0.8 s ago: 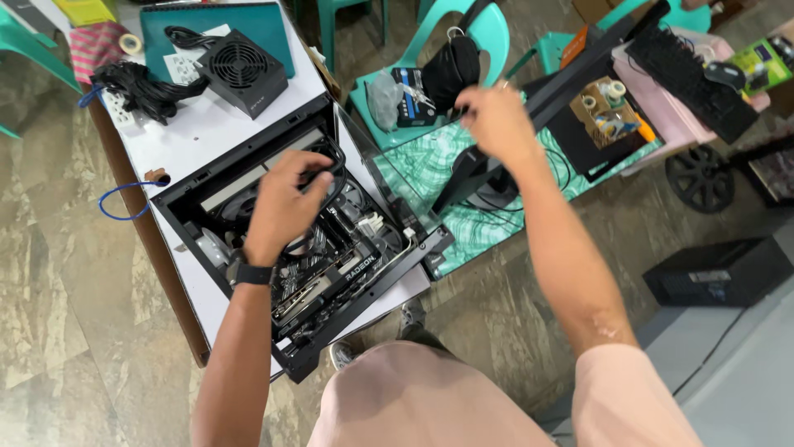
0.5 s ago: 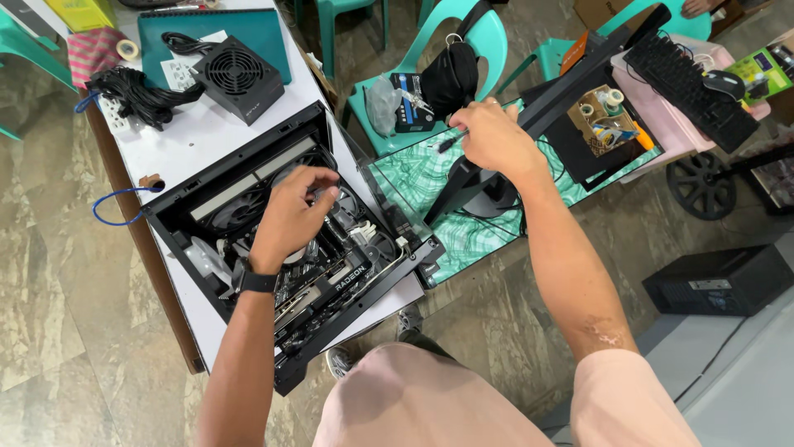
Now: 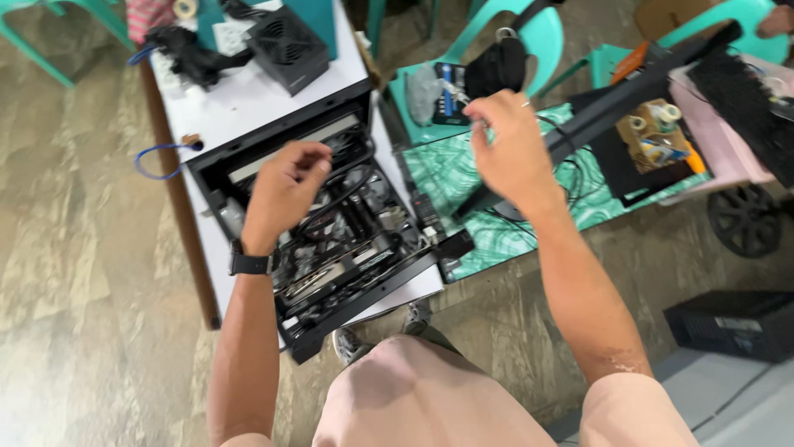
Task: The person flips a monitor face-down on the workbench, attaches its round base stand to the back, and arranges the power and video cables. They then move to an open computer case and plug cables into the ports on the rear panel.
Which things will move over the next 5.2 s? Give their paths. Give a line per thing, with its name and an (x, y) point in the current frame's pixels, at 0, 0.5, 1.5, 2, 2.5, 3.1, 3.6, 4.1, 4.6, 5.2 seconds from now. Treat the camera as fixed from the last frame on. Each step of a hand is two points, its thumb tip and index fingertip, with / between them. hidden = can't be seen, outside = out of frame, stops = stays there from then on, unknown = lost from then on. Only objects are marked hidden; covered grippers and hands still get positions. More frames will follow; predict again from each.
black computer case: (325, 223) (337, 210) (323, 244) (312, 242) (299, 237) (316, 222) (273, 206) (299, 191) (319, 183) (310, 179)
left hand: (326, 164)/(326, 152) (219, 199)/(218, 188) (185, 223)/(179, 204) (174, 225)/(189, 215) (188, 207)/(200, 205) (200, 201)/(211, 195) (124, 166)/(98, 152) (161, 101)/(123, 83) (227, 85)/(188, 64) (363, 97)/(294, 24)
right hand: (478, 126)/(471, 116) (276, 270)/(307, 265) (256, 299)/(281, 295) (264, 283)/(271, 281) (296, 248)/(309, 239) (341, 210)/(360, 213) (360, 183)/(373, 190) (406, 160)/(412, 175) (413, 166)/(412, 180) (411, 156)/(418, 168)

